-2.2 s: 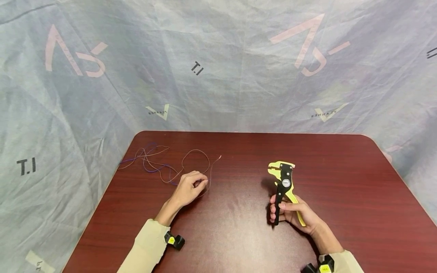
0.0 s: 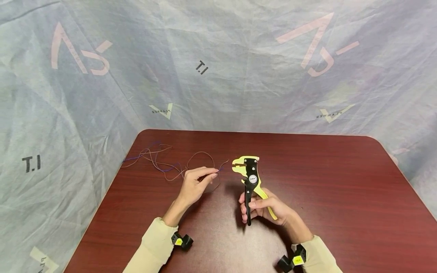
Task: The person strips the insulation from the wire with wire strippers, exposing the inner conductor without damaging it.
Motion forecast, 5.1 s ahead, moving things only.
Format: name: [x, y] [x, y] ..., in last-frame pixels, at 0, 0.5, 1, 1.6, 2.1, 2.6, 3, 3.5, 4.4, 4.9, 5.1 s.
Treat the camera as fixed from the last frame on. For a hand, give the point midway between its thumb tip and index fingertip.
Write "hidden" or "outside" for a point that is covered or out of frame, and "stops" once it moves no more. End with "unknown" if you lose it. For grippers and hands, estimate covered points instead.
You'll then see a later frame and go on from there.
yellow and black wire stripper: [252, 182] [251, 186] [247, 190] [245, 192] [246, 192] [244, 194] [244, 194] [244, 194] stops
left hand: [217, 174] [220, 176] [222, 180] stops
right hand: [245, 205] [246, 211] [243, 215] [242, 218] [244, 219] [240, 222] [241, 222] [241, 221] [239, 221] [233, 220] [233, 220]

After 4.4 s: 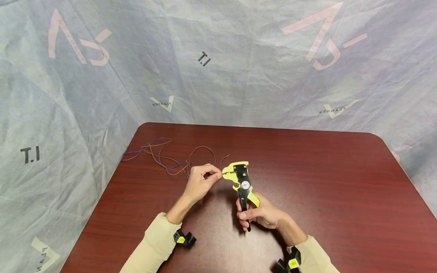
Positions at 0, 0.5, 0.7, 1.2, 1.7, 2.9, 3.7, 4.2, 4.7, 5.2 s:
yellow and black wire stripper: [245, 188] [242, 189] [242, 189] [244, 186] [244, 186] [269, 173] [285, 179] stops
left hand: [221, 177] [221, 176] [221, 177] [221, 177] [221, 177] [212, 172] [220, 176] [222, 180] stops
right hand: [240, 215] [235, 215] [234, 215] [235, 211] [237, 210] [259, 192] [277, 197] stops

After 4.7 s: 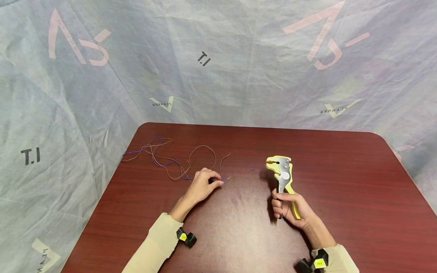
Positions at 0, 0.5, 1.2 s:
left hand: [223, 182] [224, 183] [200, 151]

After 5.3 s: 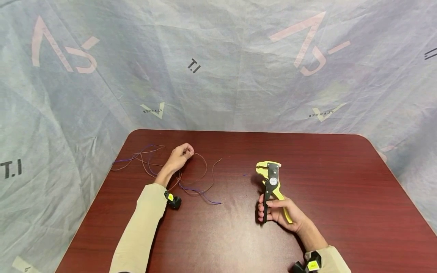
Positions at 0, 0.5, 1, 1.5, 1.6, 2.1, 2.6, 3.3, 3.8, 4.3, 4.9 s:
left hand: [194, 153] [195, 154] [194, 155] [192, 156] [194, 155] [198, 160] [196, 158] [199, 160] [200, 158] [199, 158] [196, 160]

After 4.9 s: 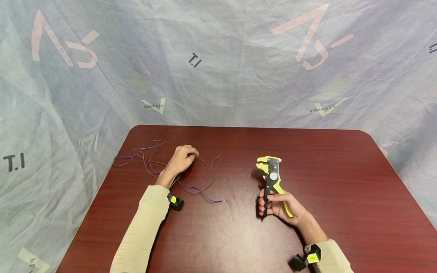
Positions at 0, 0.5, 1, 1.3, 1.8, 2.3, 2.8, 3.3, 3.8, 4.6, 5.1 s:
yellow and black wire stripper: [272, 180] [272, 179] [272, 179] [272, 180] [273, 179] [273, 180] [273, 180] [273, 180] [272, 180] [271, 178] [266, 172]
thin brown wire: [178, 163] [177, 164] [176, 165] [175, 164] [173, 163] [166, 159] stops
left hand: [197, 155] [201, 162] [204, 163] [202, 158] [202, 160] [199, 162] [198, 157] [205, 160] [205, 158] [202, 157] [198, 153]
right hand: [265, 198] [265, 198] [265, 198] [265, 198] [265, 199] [265, 198] [265, 198] [265, 198] [265, 198] [264, 197] [259, 192]

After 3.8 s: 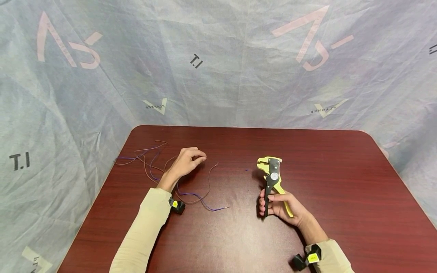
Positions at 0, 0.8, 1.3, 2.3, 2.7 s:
yellow and black wire stripper: [273, 180] [272, 178] [266, 172] [248, 167] [246, 172]
thin brown wire: [166, 162] [165, 161] [166, 161] [167, 174] [171, 173]
left hand: [206, 158] [203, 157] [199, 153] [211, 155] [216, 157]
right hand: [266, 198] [265, 197] [259, 192] [242, 190] [240, 194]

